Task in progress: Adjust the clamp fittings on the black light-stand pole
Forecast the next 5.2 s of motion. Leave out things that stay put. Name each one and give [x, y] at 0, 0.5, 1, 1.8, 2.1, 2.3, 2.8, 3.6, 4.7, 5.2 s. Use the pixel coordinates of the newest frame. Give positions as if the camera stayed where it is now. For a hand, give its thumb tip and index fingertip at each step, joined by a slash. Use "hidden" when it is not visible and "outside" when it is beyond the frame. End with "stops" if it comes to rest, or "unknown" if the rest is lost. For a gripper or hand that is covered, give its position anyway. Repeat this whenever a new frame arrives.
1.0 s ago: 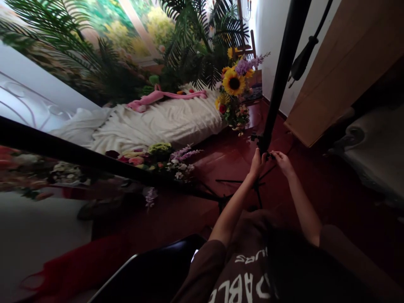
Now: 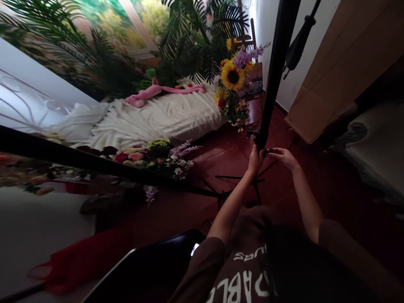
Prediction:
black light-stand pole: [262, 137] [262, 137] [263, 136] [270, 104] [269, 103] [269, 103] [269, 102] [268, 105] [272, 107] [272, 107]
left hand: [263, 149]/[260, 148] [263, 149]/[261, 147] [264, 150]/[260, 145] [262, 150]/[262, 145] [262, 150]/[261, 145] [262, 150]/[261, 145] [262, 150]/[261, 144] [262, 150]/[260, 145] [213, 195]/[217, 194] [175, 192]/[176, 183]
right hand: [269, 155]/[268, 151] [272, 152]/[268, 154] [255, 144]/[258, 139] [274, 132]/[270, 127] [273, 156]/[269, 149] [271, 155]/[269, 148] [271, 145]/[268, 155] [268, 156]/[269, 147] [254, 171]/[257, 165] [205, 187]/[202, 179]

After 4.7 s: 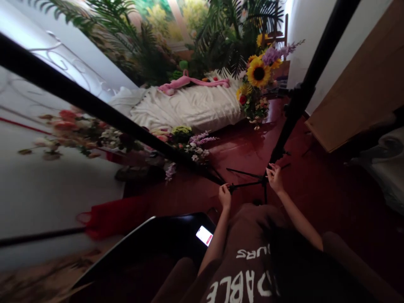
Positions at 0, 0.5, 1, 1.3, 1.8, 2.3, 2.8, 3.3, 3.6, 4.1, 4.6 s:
black light-stand pole: [188, 162] [188, 162] [181, 159] [179, 158] [181, 159] [173, 158] [173, 159] [139, 132] [152, 127] [147, 131] [148, 130]
left hand: [225, 185]/[228, 185] [194, 175]/[195, 168] [194, 168]/[194, 161] stops
right hand: [268, 170]/[271, 165] [220, 175]/[218, 168] [201, 168]/[209, 166] [206, 156]/[209, 173] [205, 168]/[210, 164] [171, 163]/[172, 150] [178, 166]/[184, 161] [146, 150]/[153, 142] [174, 156]/[172, 147] [205, 171]/[200, 166] [208, 171]/[205, 158]

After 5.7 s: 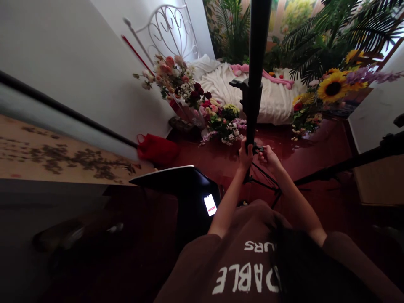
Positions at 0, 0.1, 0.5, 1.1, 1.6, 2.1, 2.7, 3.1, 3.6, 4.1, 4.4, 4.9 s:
black light-stand pole: [390, 146] [390, 146] [390, 146] [390, 146] [390, 146] [401, 139] [398, 138] [400, 139] [396, 138] outside outside [377, 153]
black light-stand pole: [252, 99] [252, 99] [252, 100] [252, 100] [246, 106] stops
left hand: [250, 144]/[249, 138] [250, 144]/[249, 137] [250, 145]/[249, 139] [249, 149]/[247, 144] [277, 170]/[277, 168] [329, 172]/[330, 165] stops
right hand: [262, 142]/[261, 154] [260, 146]/[263, 154] [262, 150]/[268, 147] [297, 160]/[298, 159] [316, 176]/[312, 180] [334, 184]/[331, 183] [346, 178]/[334, 182] [340, 180]/[337, 180] [342, 179]/[339, 187] [375, 159]/outside [373, 146]/[400, 134] [350, 156]/[368, 147]

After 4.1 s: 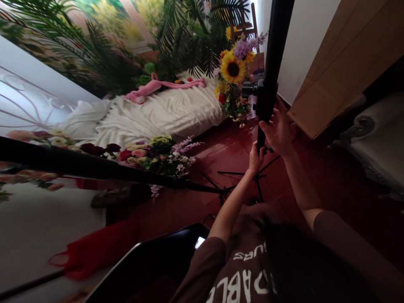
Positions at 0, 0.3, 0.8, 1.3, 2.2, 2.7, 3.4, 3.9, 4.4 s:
black light-stand pole: [266, 101] [266, 101] [263, 120] [261, 137] [260, 136] [261, 135] [258, 136] stops
black light-stand pole: [101, 167] [101, 167] [101, 167] [101, 167] [101, 167] [101, 167] [101, 167] [101, 167] [85, 154]
left hand: [263, 146]/[261, 142] [263, 147]/[261, 142] [263, 147]/[260, 140] [262, 147]/[260, 142] [263, 147]/[260, 142] [263, 147]/[259, 142] [214, 177]/[214, 175] [161, 188]/[165, 178] [168, 179]/[171, 172]
right hand: [263, 127]/[274, 99] [255, 116]/[267, 93] [254, 131]/[264, 113] [254, 142]/[260, 130] [270, 151]/[273, 143] [270, 143]/[272, 138] [257, 157]/[263, 161] [207, 174]/[214, 174] [180, 167]/[186, 184]

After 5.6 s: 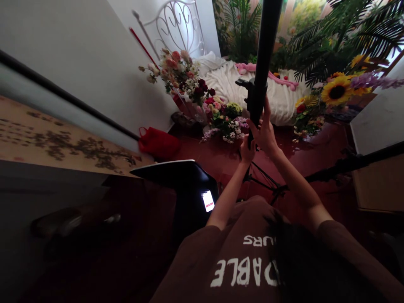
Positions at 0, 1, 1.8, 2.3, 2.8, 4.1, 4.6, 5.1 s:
black light-stand pole: [256, 98] [254, 126] [253, 132] [253, 132] [253, 133] [257, 142] stops

